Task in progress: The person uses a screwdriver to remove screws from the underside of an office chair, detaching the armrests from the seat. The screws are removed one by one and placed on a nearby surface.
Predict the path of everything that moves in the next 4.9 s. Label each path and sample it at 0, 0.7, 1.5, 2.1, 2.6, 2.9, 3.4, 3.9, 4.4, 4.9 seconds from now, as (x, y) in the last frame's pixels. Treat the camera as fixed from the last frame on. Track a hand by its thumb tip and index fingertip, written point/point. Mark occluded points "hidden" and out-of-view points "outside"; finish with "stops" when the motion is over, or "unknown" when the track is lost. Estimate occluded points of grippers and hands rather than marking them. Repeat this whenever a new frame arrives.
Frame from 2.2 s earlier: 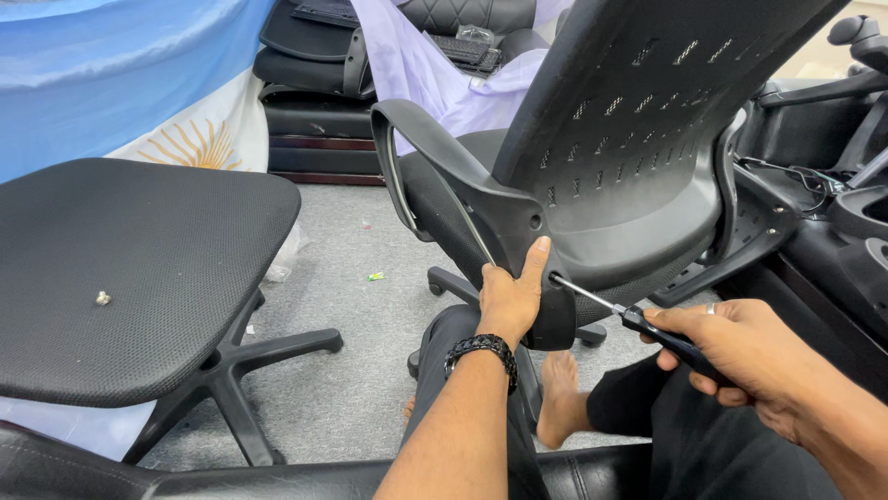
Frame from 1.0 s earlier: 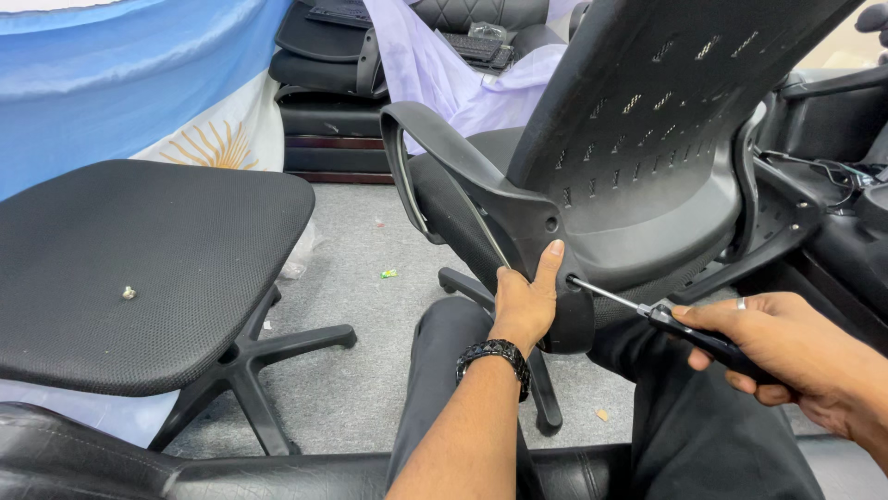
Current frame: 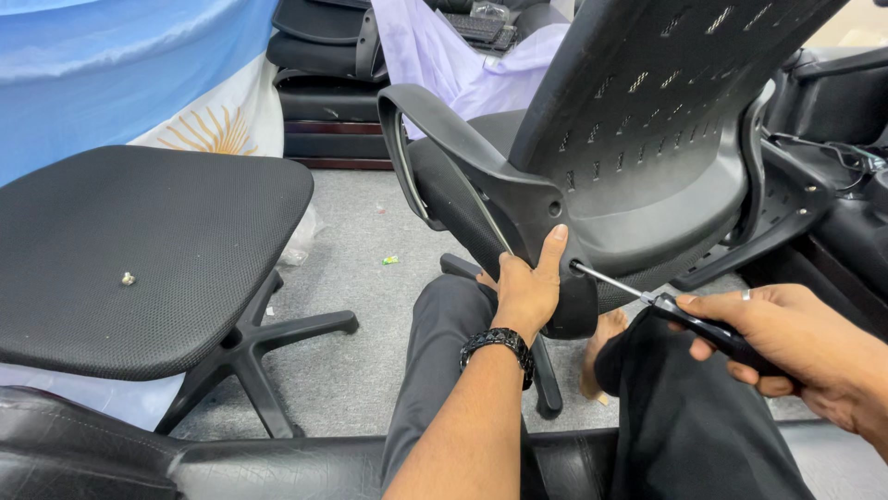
black-handled screwdriver: (672, 310) (673, 314) (653, 310) (644, 311) (641, 314) (642, 314) (640, 319) (649, 322) (656, 319) (688, 322)
black office chair with armrests: (605, 164) (616, 165) (617, 162) (616, 167) (613, 169) (613, 170) (613, 168) (617, 169) (615, 167) (629, 171)
small metal screw: (576, 265) (577, 269) (577, 264) (570, 263) (568, 261) (570, 261) (575, 258) (580, 259) (579, 260) (601, 266)
left hand: (566, 229)/(516, 261) (570, 233)/(520, 260) (573, 228)/(528, 251) (565, 227)/(531, 252) (563, 224)/(520, 247) (563, 222)/(528, 246) (567, 222)/(536, 247) (568, 223)/(542, 246) (570, 223)/(541, 245) (588, 227)/(555, 252)
right hand: (684, 303)/(686, 332) (689, 307)/(701, 349) (661, 334)/(686, 340) (650, 323)/(684, 353) (648, 321)/(680, 359) (655, 318)/(675, 359) (663, 333)/(659, 361) (673, 332)/(673, 364) (681, 330)/(681, 350) (712, 335)/(729, 360)

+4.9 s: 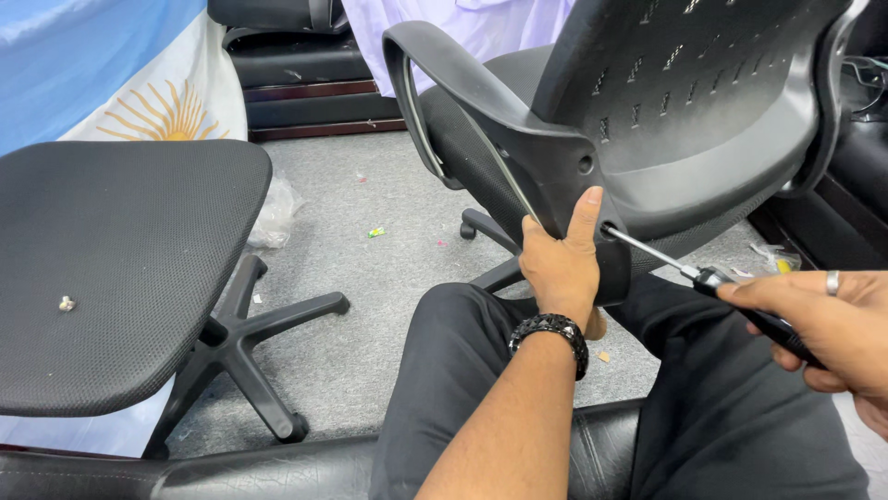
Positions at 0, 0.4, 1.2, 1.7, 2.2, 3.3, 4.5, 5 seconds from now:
black-handled screwdriver: (708, 282) (732, 280) (764, 286) (752, 292) (744, 287) (725, 295) (707, 280) (701, 276)
black office chair with armrests: (641, 121) (644, 123) (645, 119) (634, 120) (627, 118) (623, 119) (631, 112) (635, 110)
small metal screw: (609, 229) (624, 232) (646, 229) (641, 230) (635, 226) (619, 226) (604, 226) (600, 225)
left hand: (599, 190)/(560, 220) (616, 198)/(575, 212) (638, 199)/(590, 211) (632, 196)/(593, 218) (595, 191)/(581, 220) (574, 189)/(570, 219) (560, 185)/(564, 218) (557, 180)/(560, 219)
right hand: (735, 294)/(753, 318) (759, 295)/(767, 309) (790, 281)/(795, 322) (783, 286)/(778, 330) (773, 282)/(774, 325) (752, 288)/(754, 330) (732, 288)/(731, 305) (723, 283)/(729, 305)

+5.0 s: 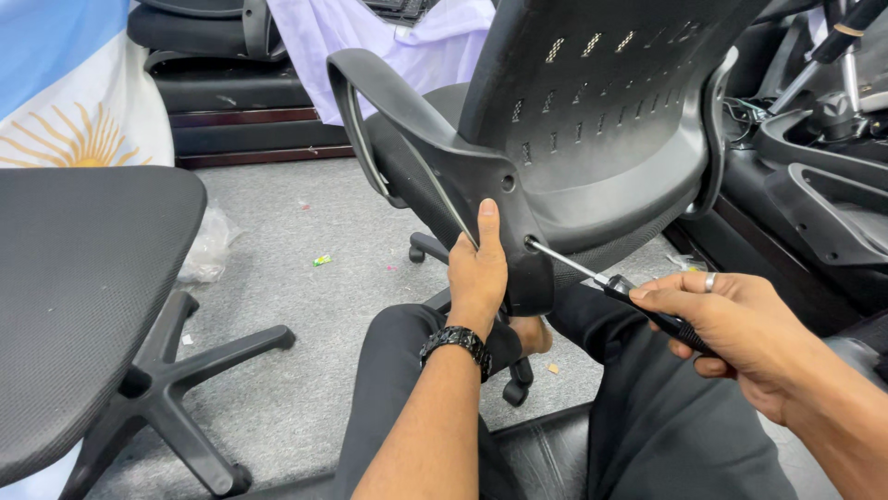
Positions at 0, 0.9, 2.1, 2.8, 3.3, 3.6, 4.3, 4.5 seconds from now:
black-handled screwdriver: (620, 289) (622, 291) (635, 281) (603, 326) (602, 323) (600, 324) (610, 333) (610, 333)
small metal screw: (531, 243) (529, 240) (515, 257) stops
left hand: (489, 201)/(496, 237) (486, 199)/(495, 243) (516, 256)/(465, 240) (489, 234)/(478, 245) (490, 233)/(482, 246) (489, 233)/(483, 246) (506, 249)/(480, 250) (528, 259)/(508, 254)
right hand: (639, 295)/(646, 315) (649, 281)/(642, 313) (662, 281)/(652, 304) (623, 318)/(626, 365) (631, 325)/(623, 357) (627, 325)/(621, 360) (638, 334)/(636, 373) (637, 333)/(634, 373)

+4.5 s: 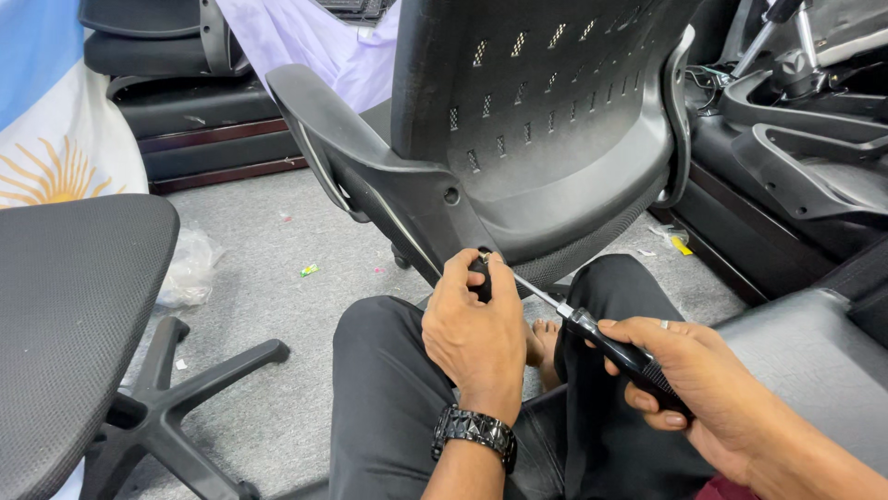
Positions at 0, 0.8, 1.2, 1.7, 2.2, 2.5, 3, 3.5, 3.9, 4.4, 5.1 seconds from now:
black-handled screwdriver: (587, 328) (601, 338) (613, 338) (683, 278) outside outside outside outside (882, 379) (647, 308) (557, 292)
black office chair with armrests: (509, 143) (509, 143) (509, 143) (509, 143) (509, 143) (509, 143) (509, 143) (509, 143) (509, 143) (509, 143) (492, 158)
small metal screw: (484, 257) (484, 262) (557, 275) (667, 296) (807, 321) (831, 347) (859, 447) outside hidden hidden hidden
left hand: (497, 262)/(478, 258) (495, 259)/(488, 263) (493, 251)/(485, 268) (646, 215)/(638, 205) (804, 294)/(809, 302) (813, 336)/(824, 343) (843, 435)/(844, 439) (832, 418)/(839, 426) (664, 270)/(666, 266) (397, 213)/(371, 228) (406, 195)/(437, 242)
right hand: (614, 326)/(614, 367) (621, 326)/(619, 365) (637, 326)/(630, 365) (713, 291)/(675, 312) (813, 329)/(830, 300) (832, 355)/(848, 336) (874, 453)/outside outside (878, 362)/(826, 379) (674, 302)/(624, 312) (586, 295)/(556, 279)

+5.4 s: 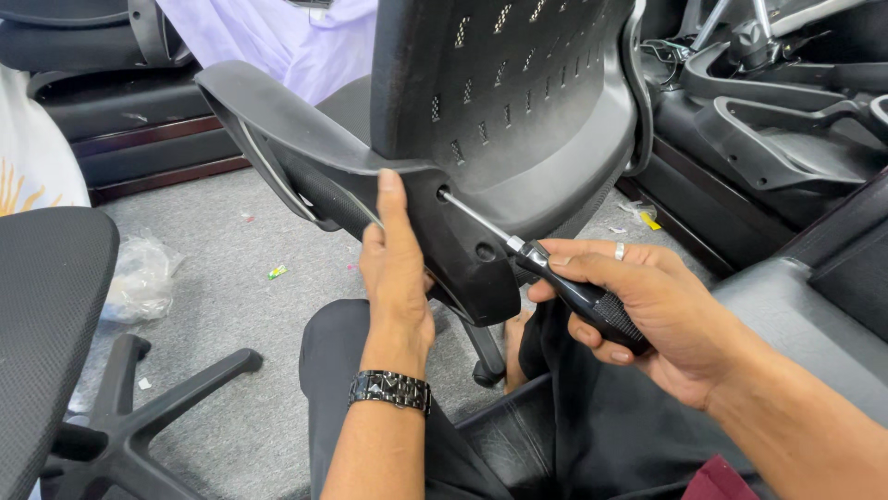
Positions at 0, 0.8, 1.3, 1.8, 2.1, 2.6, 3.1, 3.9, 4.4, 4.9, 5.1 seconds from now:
black-handled screwdriver: (538, 261) (539, 252) (531, 246) (551, 251) (557, 249) (554, 230) (559, 230) (571, 233) (569, 229) (561, 234) (561, 232)
small metal screw: (443, 193) (436, 200) (436, 203) (441, 202) (443, 203) (444, 200) (449, 200) (455, 194) (461, 194) (454, 196) (450, 193)
left hand: (383, 177)/(416, 216) (365, 164)/(398, 176) (367, 168)/(398, 183) (377, 169)/(397, 186) (379, 168)/(396, 188) (380, 168)/(398, 190) (386, 165)/(406, 190) (423, 164)/(390, 221) (428, 168)/(427, 210) (415, 169)/(417, 180) (416, 167)/(419, 182)
right hand: (566, 261)/(532, 257) (551, 243)/(538, 259) (539, 257)/(559, 278) (562, 233)/(554, 275) (560, 231)/(571, 283) (562, 246)/(585, 256) (577, 239)/(594, 255) (594, 231)/(599, 255) (589, 227)/(590, 235) (585, 243)/(600, 248) (579, 228)/(591, 260)

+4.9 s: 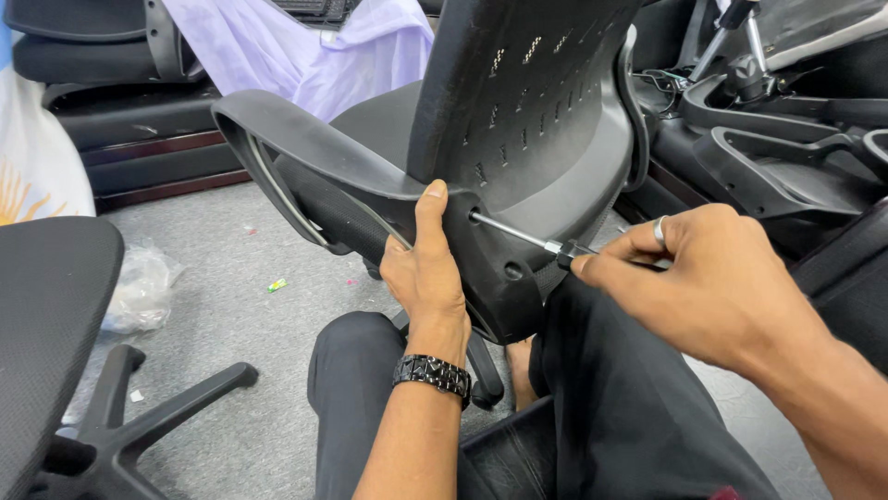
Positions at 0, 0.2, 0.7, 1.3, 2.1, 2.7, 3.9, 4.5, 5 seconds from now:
black-handled screwdriver: (573, 256) (573, 254) (576, 261) (581, 258) (583, 237) (580, 254) stops
left hand: (434, 187)/(432, 197) (435, 185)/(433, 198) (438, 187)/(437, 197) (437, 183)/(438, 202) (435, 182)/(436, 202) (439, 181)/(442, 210) (436, 186)/(439, 207) (437, 184)/(436, 209) (437, 186)/(440, 215)
right hand: (597, 265)/(611, 271) (592, 251)/(602, 282) (582, 272)/(601, 285) (590, 284)/(598, 274) (600, 255)/(616, 243) (603, 269)/(610, 266) (584, 276)/(605, 278) (593, 259)/(612, 272) (601, 257)/(615, 282)

